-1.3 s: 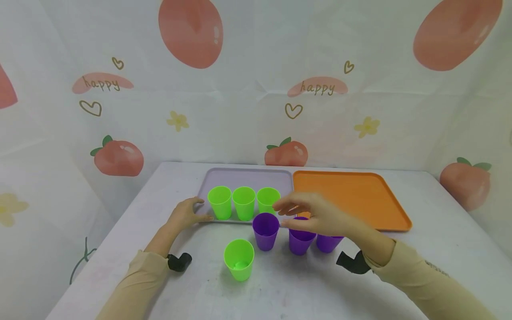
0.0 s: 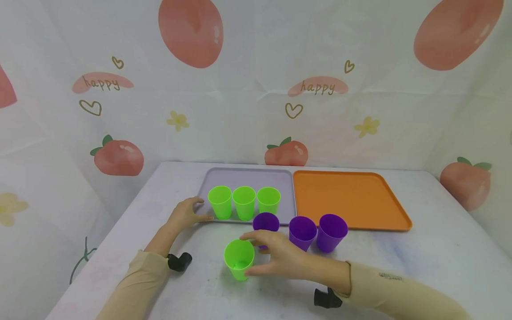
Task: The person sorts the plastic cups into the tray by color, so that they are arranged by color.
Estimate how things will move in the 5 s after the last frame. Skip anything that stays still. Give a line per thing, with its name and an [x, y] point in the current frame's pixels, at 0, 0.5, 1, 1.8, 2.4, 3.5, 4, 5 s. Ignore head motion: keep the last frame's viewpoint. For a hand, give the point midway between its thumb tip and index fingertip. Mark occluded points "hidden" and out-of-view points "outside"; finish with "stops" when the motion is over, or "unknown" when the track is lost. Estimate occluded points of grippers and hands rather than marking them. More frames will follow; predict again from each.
green plastic cup: [239, 260] [239, 259] [244, 255] [264, 231] [276, 217] [296, 193] stops
right hand: [240, 258] [234, 259] [240, 253] [263, 227] [276, 214] [296, 188] [301, 183] [297, 185]

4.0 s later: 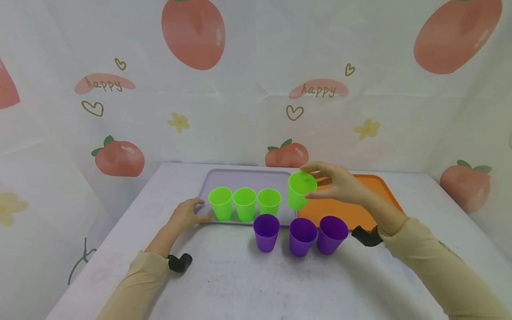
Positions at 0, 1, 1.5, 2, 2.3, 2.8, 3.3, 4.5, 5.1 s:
green plastic cup: [302, 190] [298, 192] [293, 199] [291, 201] [290, 204] stops
right hand: [302, 185] [297, 187] [292, 191] [292, 193] [291, 196] [290, 196] [290, 197] [309, 193] [357, 197]

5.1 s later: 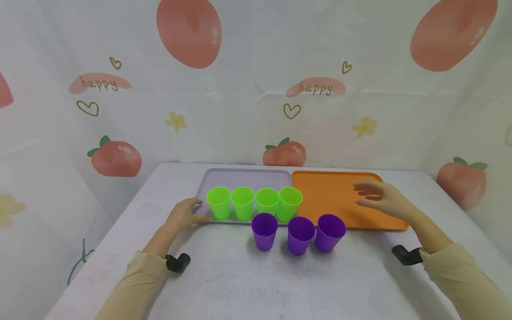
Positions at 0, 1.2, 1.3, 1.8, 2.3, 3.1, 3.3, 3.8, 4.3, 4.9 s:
purple plastic cup: [264, 231] [264, 231] [264, 231] [264, 231] [264, 231] [265, 230] [264, 228] [267, 212] [279, 196] [305, 185]
left hand: [202, 212] [197, 201] [192, 194] [235, 201] [263, 225] [264, 226] [264, 225] [265, 211] [276, 198] [303, 186]
right hand: [354, 195] [395, 219] stops

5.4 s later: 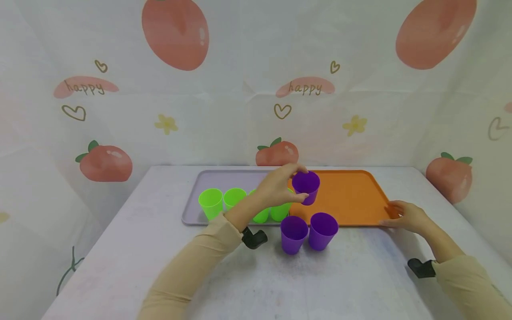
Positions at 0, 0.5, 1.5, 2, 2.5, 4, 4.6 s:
purple plastic cup: [306, 188] [308, 198] [308, 205] stops
left hand: [305, 186] [308, 195] [309, 200] [303, 199] [295, 219] [295, 232] [295, 231]

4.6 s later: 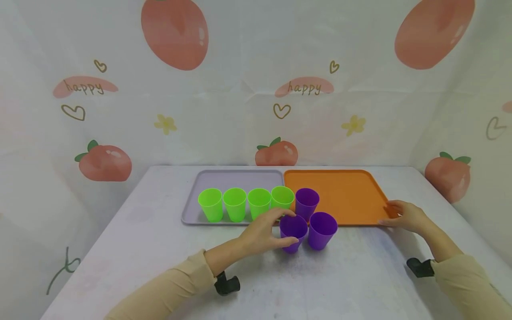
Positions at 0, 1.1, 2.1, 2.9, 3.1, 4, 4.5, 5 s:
purple plastic cup: [293, 234] [301, 200] [337, 189] [332, 203] stops
left hand: [294, 231] [302, 196] [340, 187] [335, 201] [333, 200] [325, 205] [320, 225] [323, 230]

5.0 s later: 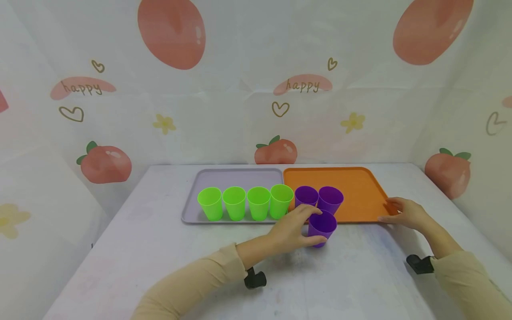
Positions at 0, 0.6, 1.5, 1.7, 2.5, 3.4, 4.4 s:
purple plastic cup: [322, 228] [322, 228] [330, 221] [337, 218] [360, 202] [357, 204] hidden
left hand: [322, 228] [324, 226] [332, 221] [339, 217] [362, 203] [359, 202] unknown

